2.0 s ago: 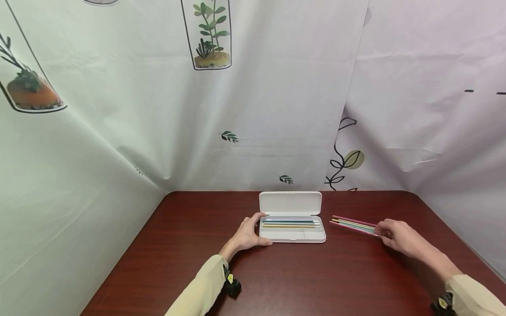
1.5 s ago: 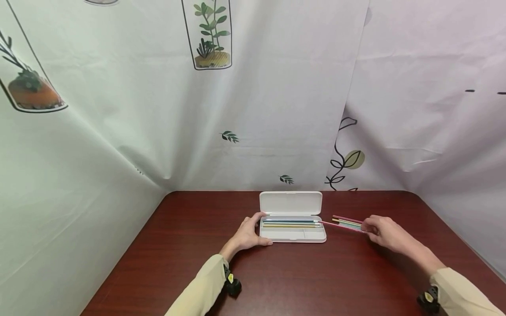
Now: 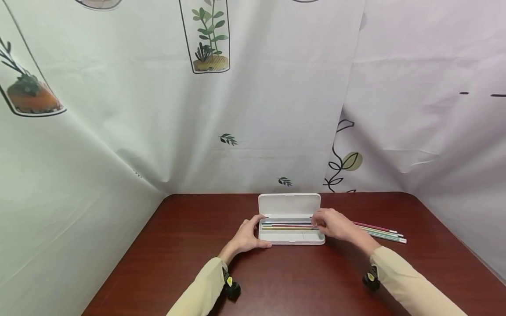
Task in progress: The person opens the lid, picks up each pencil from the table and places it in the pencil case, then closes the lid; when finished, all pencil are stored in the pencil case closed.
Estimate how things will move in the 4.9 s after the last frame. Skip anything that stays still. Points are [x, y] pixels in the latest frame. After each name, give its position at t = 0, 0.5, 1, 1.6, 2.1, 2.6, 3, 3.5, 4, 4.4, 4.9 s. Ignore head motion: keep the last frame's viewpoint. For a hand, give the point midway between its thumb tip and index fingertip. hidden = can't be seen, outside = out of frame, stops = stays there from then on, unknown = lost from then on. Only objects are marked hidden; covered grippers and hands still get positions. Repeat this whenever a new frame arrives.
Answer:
light blue pencil: [374, 234] [374, 234] [374, 234] [374, 234] [374, 234] [374, 234] [374, 234] [368, 233] [368, 233] [368, 233] [357, 230]
right hand: [315, 229] [305, 229] [308, 228] [362, 234] [386, 243] unknown

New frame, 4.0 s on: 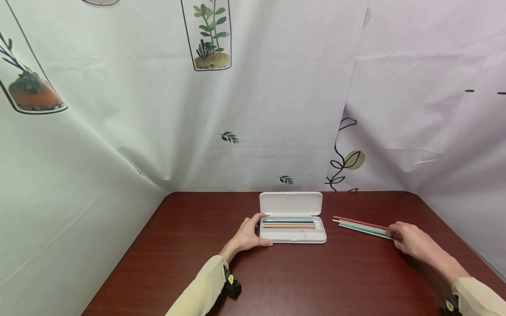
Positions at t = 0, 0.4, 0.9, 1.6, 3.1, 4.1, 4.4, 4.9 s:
light blue pencil: [370, 233] [370, 233] [358, 229] [340, 226] [294, 224] [291, 227] stops
right hand: [392, 243] [394, 243] [381, 238] [359, 232] [314, 227] [312, 228] [316, 227] [360, 232]

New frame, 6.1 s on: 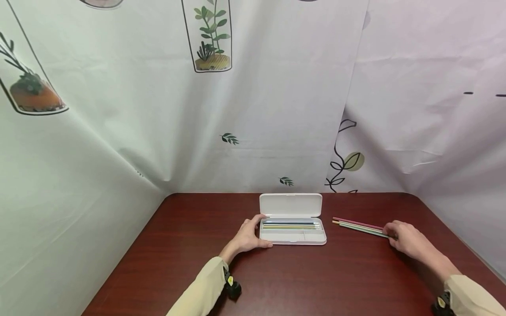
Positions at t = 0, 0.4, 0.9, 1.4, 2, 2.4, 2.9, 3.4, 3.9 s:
mint green pencil: [369, 232] [369, 233] [364, 232] [353, 229] [337, 227] [324, 226] [311, 225] [299, 225] [290, 226]
right hand: [388, 241] [388, 242] [383, 240] [370, 237] [355, 233] [343, 231] [331, 230] [320, 228] [310, 228]

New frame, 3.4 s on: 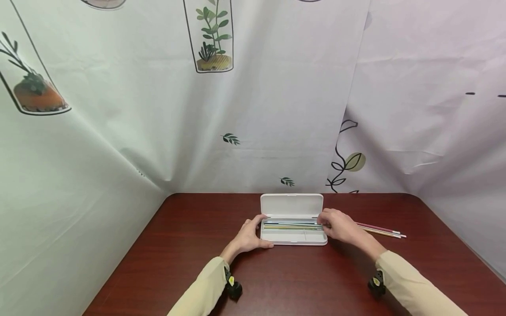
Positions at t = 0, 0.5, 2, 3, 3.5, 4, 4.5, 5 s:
yellow pencil: [376, 232] [376, 232] [376, 232] [376, 232] [376, 232] [365, 228] [365, 230] [358, 227]
right hand: [321, 229] [311, 228] [342, 226] [383, 237] [384, 238] [384, 238] [385, 239] [379, 236]

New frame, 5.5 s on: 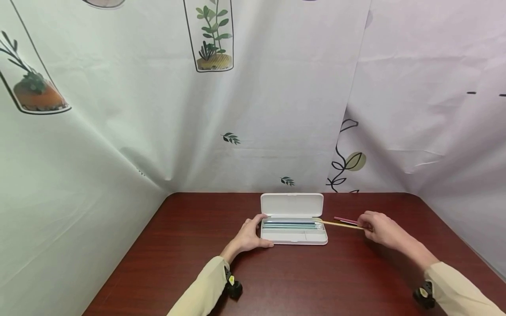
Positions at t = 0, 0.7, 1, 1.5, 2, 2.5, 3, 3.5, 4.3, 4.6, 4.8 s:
yellow pencil: [345, 226] [319, 222] [309, 221] [297, 222] [291, 222] stops
lavender pencil: [352, 224] [352, 224] [352, 224] [352, 224] [352, 224] [352, 224] [352, 224] [352, 224] [352, 224] [352, 224] [369, 227]
right hand: [363, 232] [339, 227] [328, 227] [318, 226] [311, 226] [308, 226] [325, 222] [372, 230] [386, 236] stops

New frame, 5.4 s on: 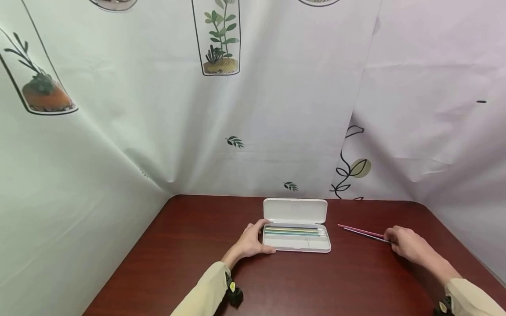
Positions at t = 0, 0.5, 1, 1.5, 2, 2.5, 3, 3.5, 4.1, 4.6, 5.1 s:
lavender pencil: [373, 237] [367, 232] [354, 231] [331, 230] [316, 228] [297, 228] stops
right hand: [390, 247] [388, 244] [372, 240] [348, 236] [332, 235] [316, 234] [308, 234] [306, 232] [303, 231] [331, 227] [376, 237]

